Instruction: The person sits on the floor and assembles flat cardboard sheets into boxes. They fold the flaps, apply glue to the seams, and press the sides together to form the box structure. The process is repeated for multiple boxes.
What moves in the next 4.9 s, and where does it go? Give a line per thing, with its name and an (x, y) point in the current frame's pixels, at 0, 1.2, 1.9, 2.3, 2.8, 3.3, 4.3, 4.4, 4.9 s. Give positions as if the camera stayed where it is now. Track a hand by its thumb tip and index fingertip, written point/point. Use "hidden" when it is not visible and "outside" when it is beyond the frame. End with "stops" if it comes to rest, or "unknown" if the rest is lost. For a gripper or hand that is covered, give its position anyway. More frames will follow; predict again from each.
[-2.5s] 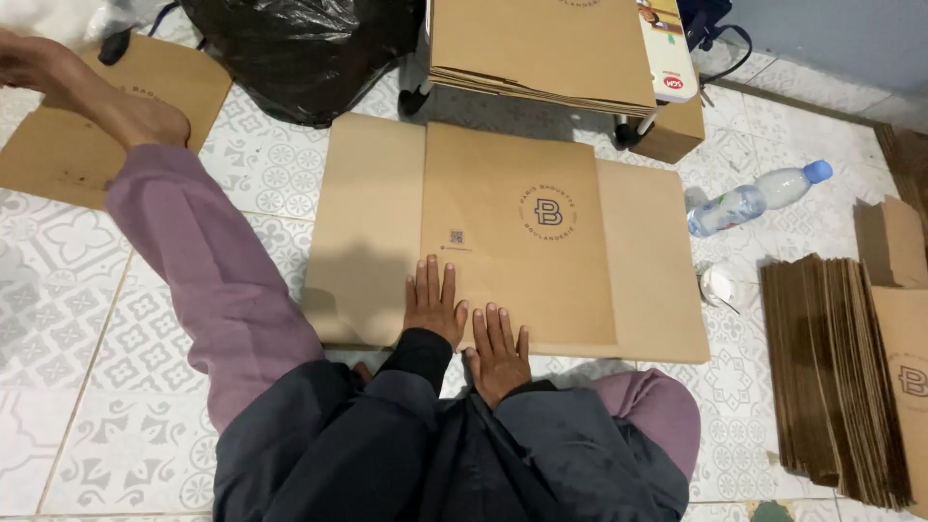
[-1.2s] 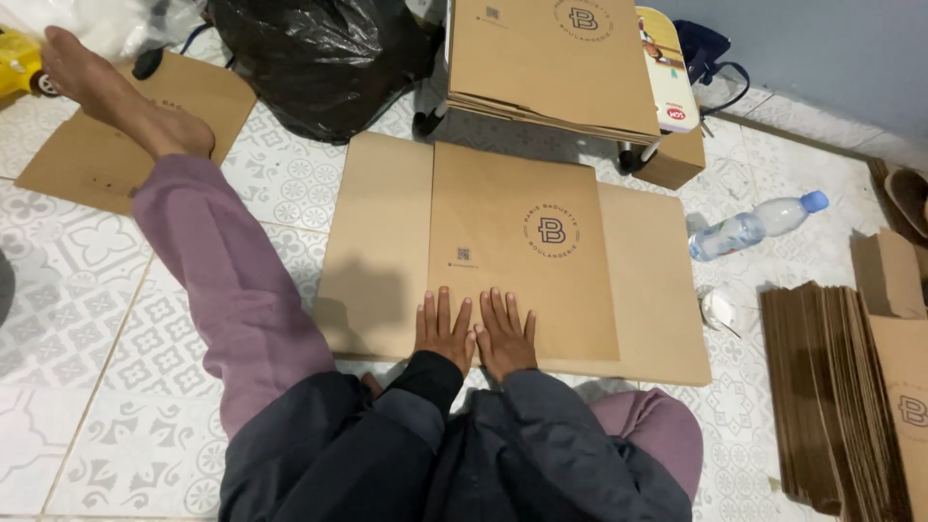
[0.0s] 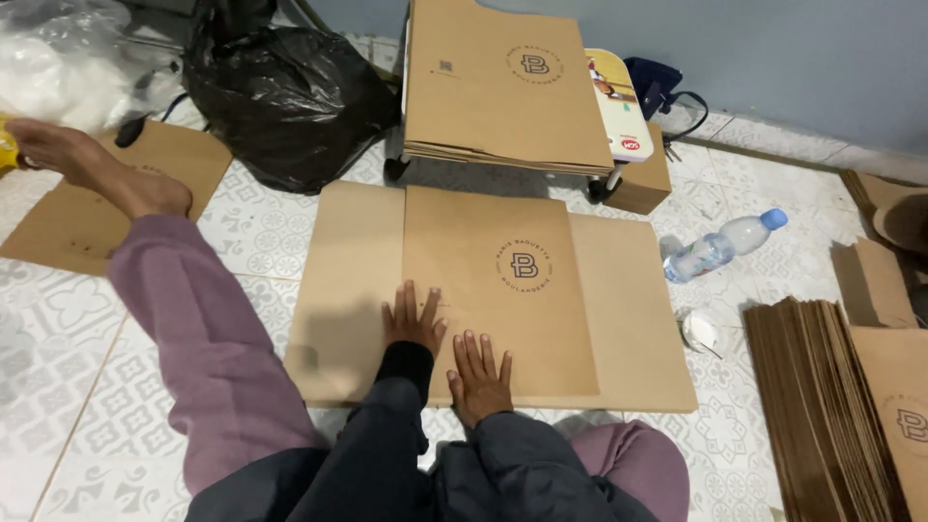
folded brown paper bag with logo: (493, 290) (497, 300) (515, 324) (490, 319) (476, 310) (470, 310) (502, 323) (506, 330) (532, 289)
left hand: (446, 328)/(433, 293) (415, 367)/(402, 345) (412, 417)/(413, 391) (388, 394)/(400, 397) (434, 411)/(433, 406) (430, 398)/(440, 406) (382, 393)/(386, 380) (388, 404)/(392, 387) (406, 417)/(411, 399)
right hand: (452, 375)/(460, 339) (592, 367)/(598, 363) (640, 410)/(638, 389) (599, 405)/(599, 386) (575, 401)/(583, 380) (571, 398)/(579, 379) (613, 426)/(619, 395) (625, 435)/(628, 405) (673, 422)/(682, 390)

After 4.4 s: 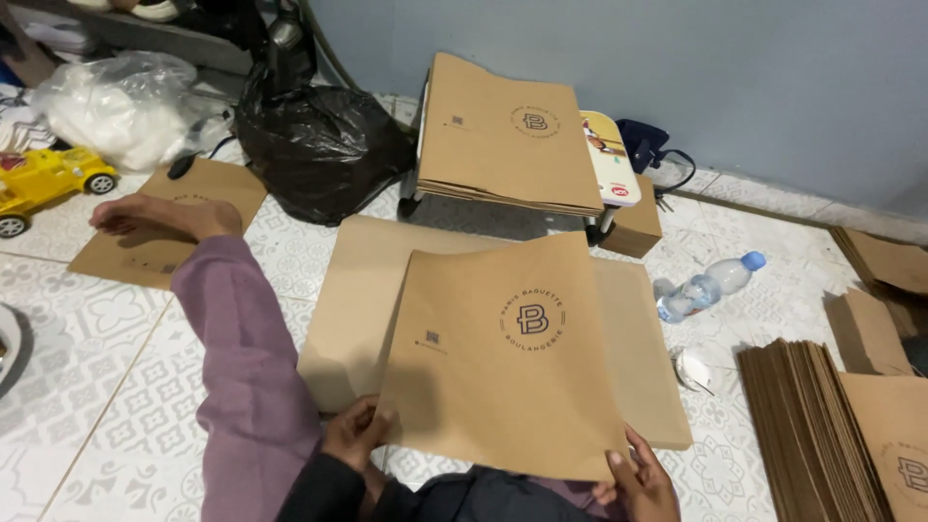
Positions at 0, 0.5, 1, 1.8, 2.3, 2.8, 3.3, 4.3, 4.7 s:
folded brown paper bag with logo: (502, 354) (525, 313) (508, 151) (503, 127) (501, 125) (504, 124) (500, 122) (506, 133) (506, 133)
large brown paper sheet with logo: (354, 313) (354, 313) (354, 313) (354, 313) (354, 313) (354, 313) (354, 313) (484, 324) (483, 328)
left hand: (387, 420)/(390, 404) (403, 421)/(408, 406) (435, 211)/(424, 187) (459, 182)/(466, 165) (472, 179)/(471, 180) (474, 185)/(467, 181) (469, 194)/(473, 174) (341, 362)/(309, 330) (331, 363)/(301, 349)
right hand: (615, 458)/(619, 430) (662, 447)/(671, 417) (600, 237)/(614, 226) (591, 196)/(602, 192) (586, 195)/(602, 191) (484, 181)/(479, 193) (486, 184)/(474, 195) (650, 410)/(681, 415) (652, 415)/(675, 431)

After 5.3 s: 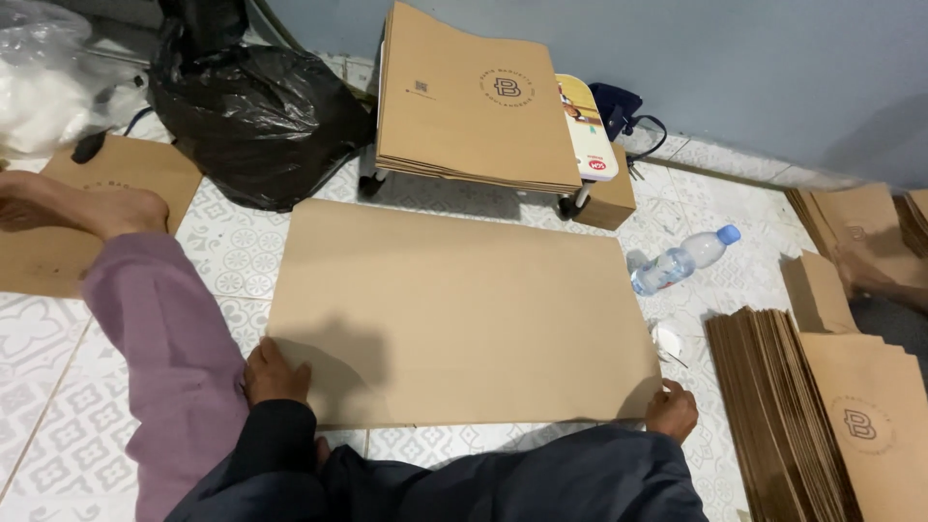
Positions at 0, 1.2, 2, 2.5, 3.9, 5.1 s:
large brown paper sheet with logo: (464, 312) (451, 315) (433, 312) (436, 308) stops
left hand: (304, 368)/(264, 339) (398, 371)/(395, 342) (399, 370)/(400, 336) (405, 359)/(405, 325) (440, 290)/(430, 261) (452, 275)/(442, 241)
right hand: (662, 395)/(664, 382) (392, 414)/(393, 401) (471, 309)/(487, 277) (477, 307)/(492, 277) (494, 302)/(507, 283) (502, 259)/(519, 243)

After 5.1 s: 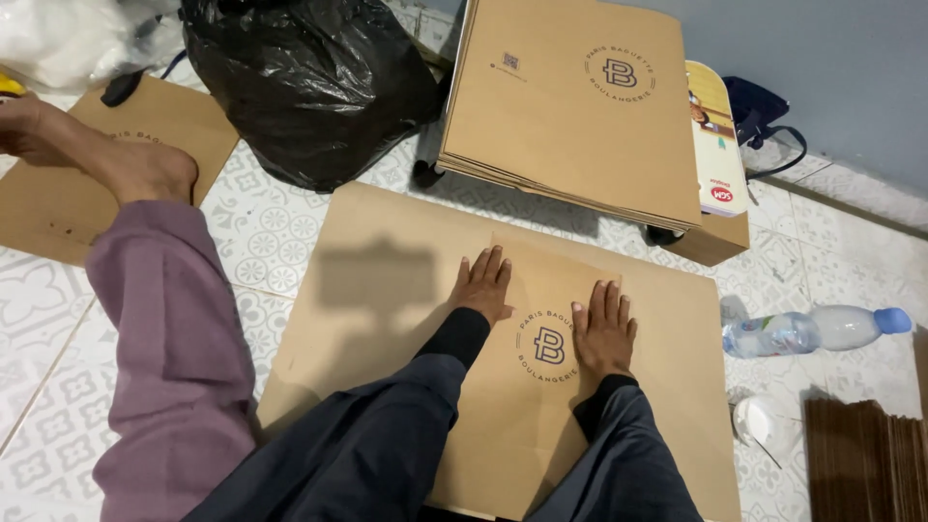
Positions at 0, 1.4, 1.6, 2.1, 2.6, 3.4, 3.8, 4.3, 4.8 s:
left hand: (512, 307)/(506, 262) (517, 310)/(507, 264) (512, 313)/(503, 266) (478, 357)/(480, 314) (466, 374)/(467, 332) (475, 340)/(480, 302) (478, 334)/(479, 299) (483, 308)/(484, 272) (495, 285)/(489, 251)
right hand: (578, 304)/(601, 284) (589, 344)/(606, 312) (592, 387)/(602, 354) (587, 413)/(597, 379) (588, 389)/(597, 359) (594, 357)/(605, 334) (590, 345)/(608, 313) stops

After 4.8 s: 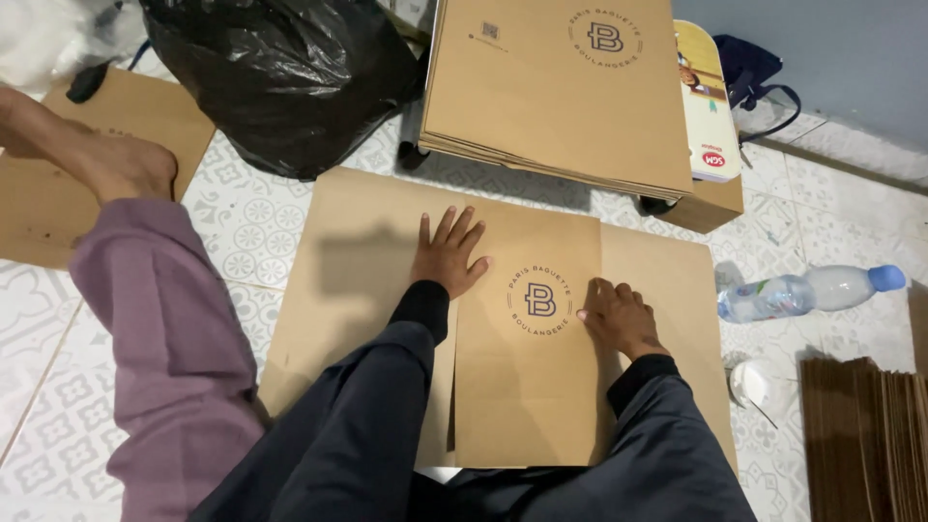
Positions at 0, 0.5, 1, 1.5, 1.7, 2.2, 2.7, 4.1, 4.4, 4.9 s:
large brown paper sheet with logo: (473, 319) (476, 320) (477, 327) (482, 332) (484, 331) (471, 344) (468, 356) (492, 349) (494, 353) (501, 352)
left hand: (488, 260)/(481, 226) (493, 266)/(482, 226) (497, 268)/(483, 228) (498, 269)/(481, 227) (469, 287)/(458, 245) (352, 358)/(301, 323) (346, 361)/(306, 323) (382, 316)/(386, 304) (383, 301)/(392, 292) (385, 275)/(391, 253)
right hand: (586, 317)/(599, 280) (597, 296)/(607, 281) (612, 368)/(618, 363) (611, 463)/(620, 453) (607, 463)/(615, 440) (595, 486)/(616, 455) (474, 460)/(478, 416) (412, 407)/(412, 337) stops

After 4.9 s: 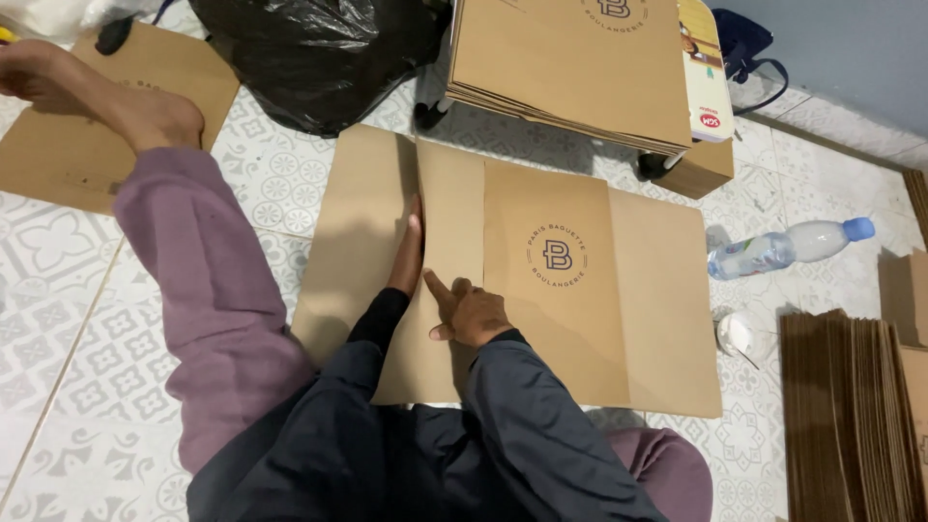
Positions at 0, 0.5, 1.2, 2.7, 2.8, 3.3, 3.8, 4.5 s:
left hand: (411, 207)/(412, 193) (466, 231)/(451, 201) (469, 235)/(448, 199) (462, 269)/(442, 231) (462, 280)/(443, 242) (464, 316)/(446, 274) (465, 316)/(446, 274) (460, 323)/(445, 284)
right hand: (429, 332)/(430, 272) (459, 325)/(461, 306) (481, 308)/(482, 277) (481, 353)/(491, 267) (482, 356)/(491, 270) (488, 370)/(495, 305) (483, 412)/(498, 334) (484, 411)/(499, 331)

